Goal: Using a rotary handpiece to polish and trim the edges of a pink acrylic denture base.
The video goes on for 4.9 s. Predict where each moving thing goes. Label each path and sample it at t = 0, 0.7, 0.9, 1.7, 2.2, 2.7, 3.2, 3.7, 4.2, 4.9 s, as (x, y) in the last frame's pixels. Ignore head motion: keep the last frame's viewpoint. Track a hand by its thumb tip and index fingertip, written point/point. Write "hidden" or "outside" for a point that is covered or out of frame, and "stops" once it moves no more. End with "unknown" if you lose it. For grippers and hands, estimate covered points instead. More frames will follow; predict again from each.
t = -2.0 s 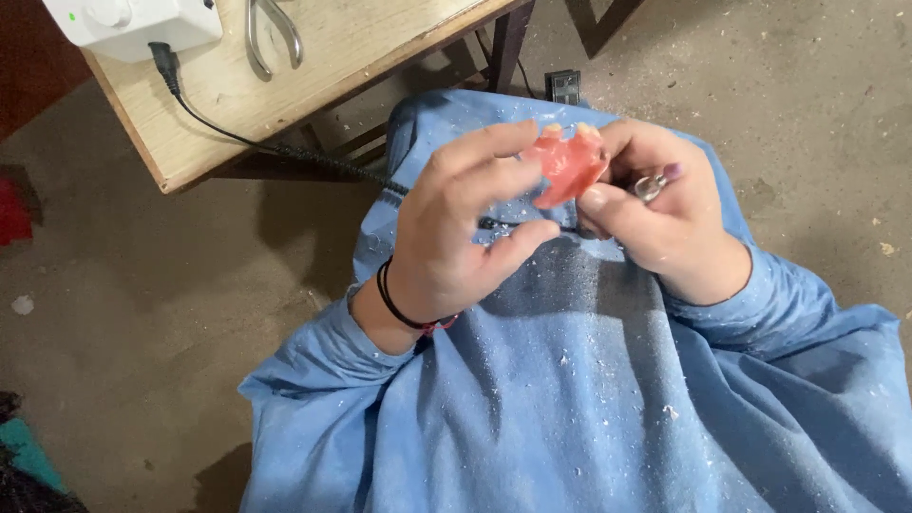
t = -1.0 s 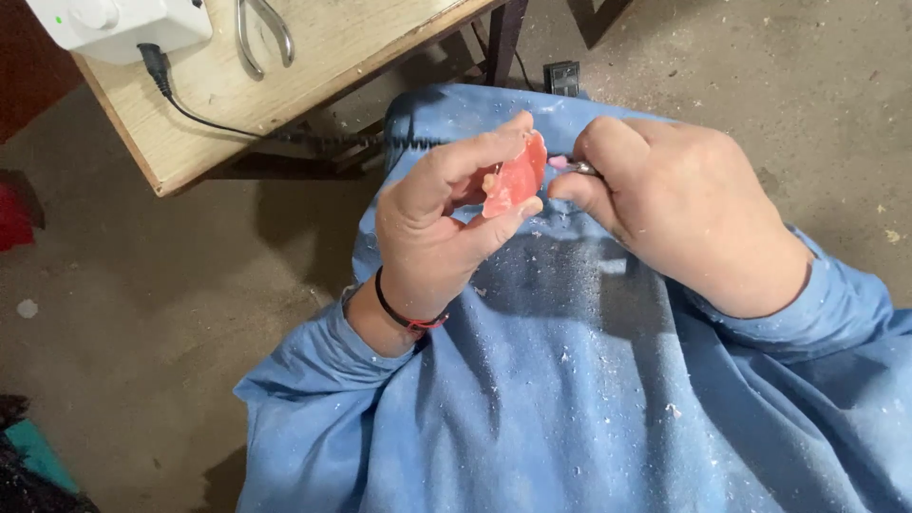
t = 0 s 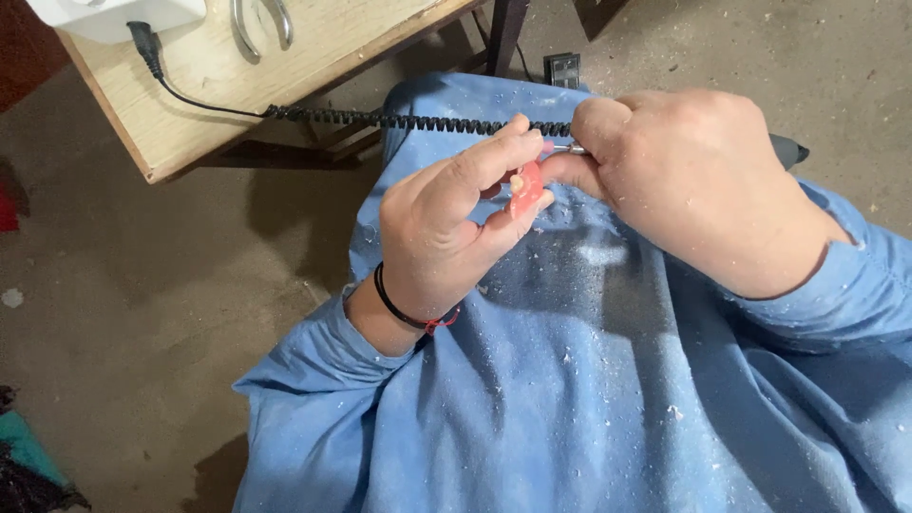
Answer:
pink acrylic denture: (526, 187) (523, 182) (528, 184) (510, 160) (509, 156) (507, 152) (509, 150) (506, 152) (505, 147) (505, 142)
left hand: (543, 185)/(533, 144) (533, 173)/(532, 140) (539, 162)/(538, 138) (523, 196)/(509, 114) (525, 188)/(511, 108) (518, 178)/(503, 102) (507, 172)/(500, 103) (507, 178)/(499, 106) (504, 168)/(497, 100) (493, 172)/(481, 94)
right hand: (539, 176)/(627, 153) (531, 167)/(621, 152) (527, 160)/(621, 144) (546, 190)/(603, 153) (545, 185)/(602, 163) (540, 180)/(605, 163) (541, 188)/(592, 156) (542, 182)/(596, 166) (540, 183)/(581, 162) (543, 193)/(579, 156)

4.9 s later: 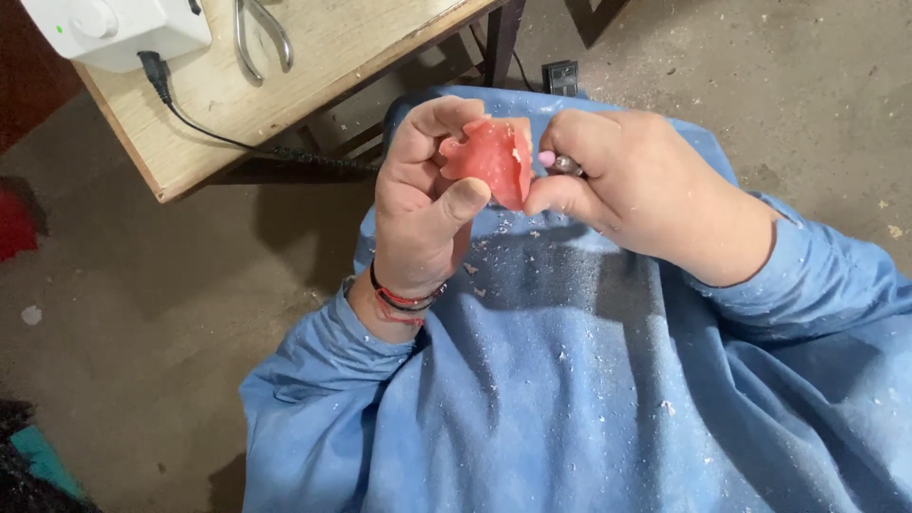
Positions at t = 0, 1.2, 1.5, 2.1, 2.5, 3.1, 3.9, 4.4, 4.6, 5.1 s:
pink acrylic denture: (490, 158) (497, 158) (499, 156) (494, 150) (492, 148) (488, 147) (487, 189) (497, 199) (503, 195) (497, 186)
rotary handpiece with coiled cord: (569, 165) (565, 167) (568, 152) (562, 162) (558, 167) (566, 167) (557, 170) (554, 176) (551, 166) (544, 169)
left hand: (479, 186)/(466, 113) (497, 183)/(476, 117) (500, 182)/(478, 115) (498, 176)/(470, 110) (496, 173)/(467, 107) (489, 172)/(463, 103) (517, 190)/(471, 173) (508, 181)/(492, 180) (508, 174)/(501, 173) (515, 171)/(493, 168)
right hand: (531, 205)/(566, 167) (539, 198)/(556, 174) (536, 193)/(556, 167) (541, 190)/(541, 176) (541, 187)/(538, 180) (535, 195)/(563, 162) (518, 192)/(604, 165) (517, 192)/(601, 171) (511, 180)/(601, 166) (509, 178)/(589, 171)

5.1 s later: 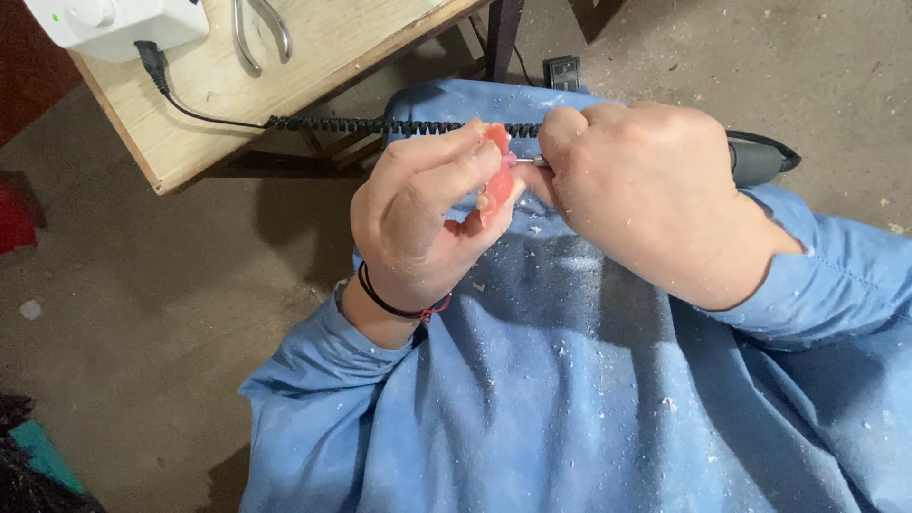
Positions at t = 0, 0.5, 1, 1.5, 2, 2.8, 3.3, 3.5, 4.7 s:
pink acrylic denture: (496, 177) (479, 168) (475, 165) (480, 165) (496, 173) (486, 167) (503, 191) (498, 188) (510, 171)
rotary handpiece with coiled cord: (544, 161) (547, 161) (565, 176) (562, 189) (576, 162) (570, 174) (559, 145) (553, 152) (566, 189)
left hand: (514, 162)/(492, 158) (507, 175)/(472, 198) (488, 195)/(456, 132) (491, 192)/(467, 130) (499, 205)/(484, 134) (503, 193)/(475, 142) (523, 180)/(504, 153) (517, 176)/(502, 148) (499, 178)/(509, 121)
right hand: (509, 170)/(589, 164) (507, 183)/(593, 158) (520, 219)/(601, 162) (519, 229)/(606, 175) (544, 214)/(584, 161) (538, 200)/(583, 167) (516, 172)/(613, 145) (512, 178)/(607, 148) (534, 222)/(545, 192)

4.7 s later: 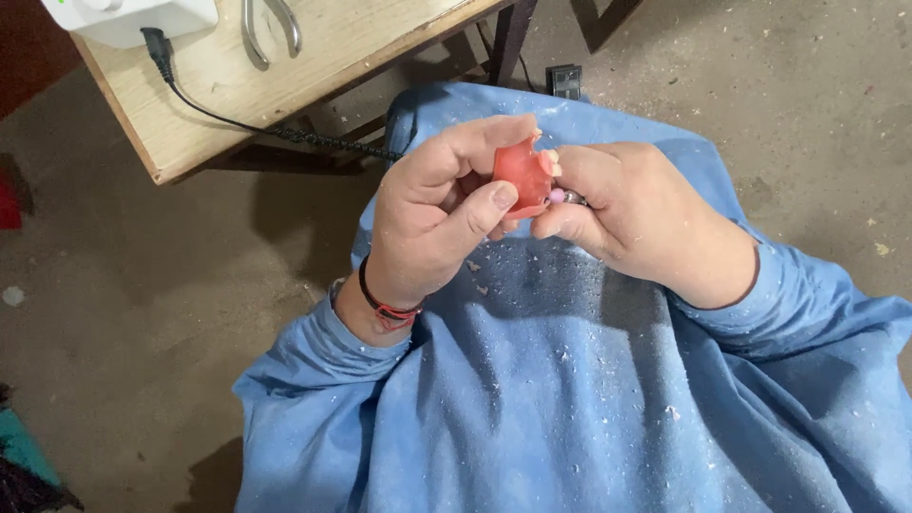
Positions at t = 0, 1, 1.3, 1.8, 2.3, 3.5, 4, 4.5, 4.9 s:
pink acrylic denture: (523, 178) (521, 175) (514, 171) (514, 166) (516, 159) (514, 170) (522, 181) (544, 192) (538, 197)
rotary handpiece with coiled cord: (576, 198) (570, 193) (611, 191) (641, 170) (602, 174) (579, 181) (613, 168) (650, 201) (642, 213)
left hand: (511, 185)/(524, 128) (505, 176)/(523, 129) (504, 170)/(513, 124) (498, 159)/(519, 124) (488, 153)/(501, 153) (523, 195)/(524, 153) (506, 184)/(531, 172) (530, 240)/(528, 186) (529, 242)/(530, 218)
right hand: (544, 230)/(554, 200) (536, 227)/(542, 203) (537, 214)/(575, 184) (578, 159)/(584, 170) (552, 193)/(570, 188) (543, 207)/(576, 194) (555, 216)/(597, 159) (562, 202)/(572, 198) (557, 233)/(564, 210)

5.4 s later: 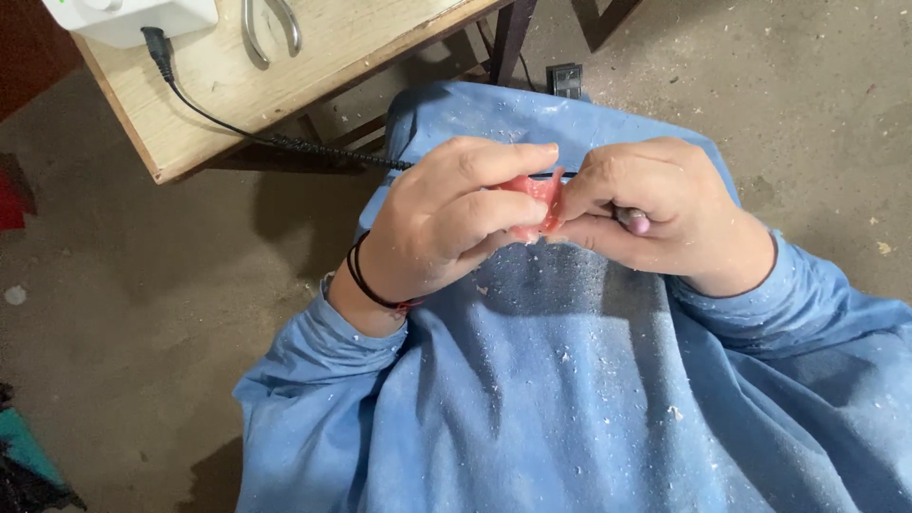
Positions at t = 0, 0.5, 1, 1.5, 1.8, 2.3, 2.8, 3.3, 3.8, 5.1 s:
pink acrylic denture: (536, 201) (532, 219) (527, 223) (521, 223) (521, 228) (528, 225) (530, 214) (530, 218) (530, 223) (523, 205)
rotary handpiece with coiled cord: (624, 215) (586, 214) (569, 219) (570, 221) (581, 209) (582, 217) (571, 211) (572, 212) (571, 208) (556, 198)
left hand: (531, 225)/(532, 202) (515, 241)/(515, 233) (521, 228)/(508, 235) (526, 229)/(504, 227) (513, 247)/(533, 213) (519, 227)/(523, 208) (529, 199)/(517, 196) (527, 208)/(519, 200) (526, 212)/(522, 203) (520, 188)/(507, 191)
right hand: (545, 237)/(560, 222) (553, 254)/(592, 199) (541, 253)/(585, 207) (541, 256)/(581, 209) (550, 247)/(573, 202) (554, 257)/(567, 214) (554, 235)/(553, 214) (548, 244)/(563, 207) (540, 247)/(563, 207) (548, 228)/(566, 197)

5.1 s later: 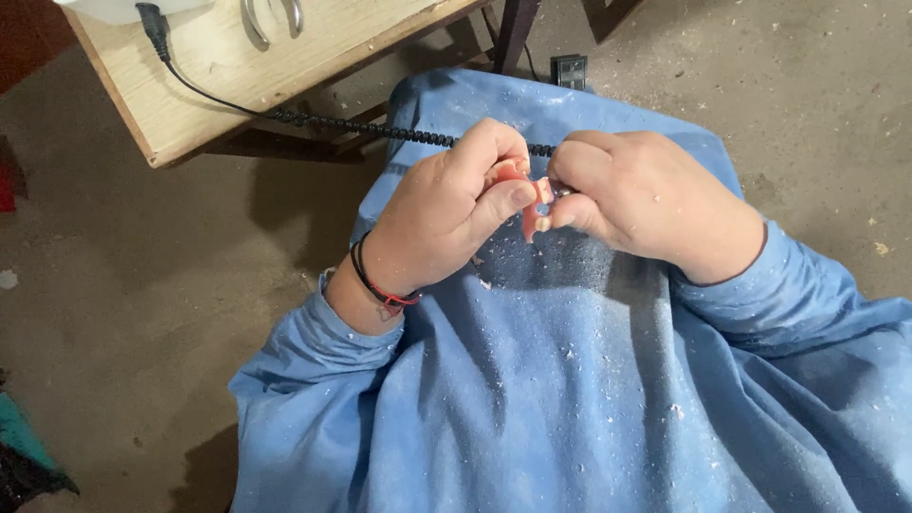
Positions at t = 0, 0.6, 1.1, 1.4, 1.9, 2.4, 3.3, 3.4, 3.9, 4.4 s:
pink acrylic denture: (533, 197) (521, 181) (553, 214) (565, 230) (563, 232) (569, 242) (557, 222) (542, 193) (562, 164) (563, 200)
rotary handpiece with coiled cord: (564, 191) (609, 151) (599, 182) (589, 233) (584, 240) (585, 250) (608, 187) (610, 180) (659, 162) (653, 208)
left hand: (531, 180)/(516, 182) (514, 181)/(530, 149) (540, 208)/(577, 178) (553, 210)/(605, 169) (552, 210)/(600, 178) (560, 221)/(607, 191) (538, 204)/(584, 185) (530, 194)/(556, 161) (553, 192)/(554, 168) (560, 201)/(557, 179)
right hand: (557, 221)/(574, 190) (589, 169)/(595, 165) (580, 217)/(607, 189) (589, 267)/(589, 217) (584, 264)/(576, 228) (586, 272)/(562, 257) (572, 249)/(523, 192) (586, 205)/(578, 185) (593, 159)/(589, 160) (572, 234)/(593, 212)

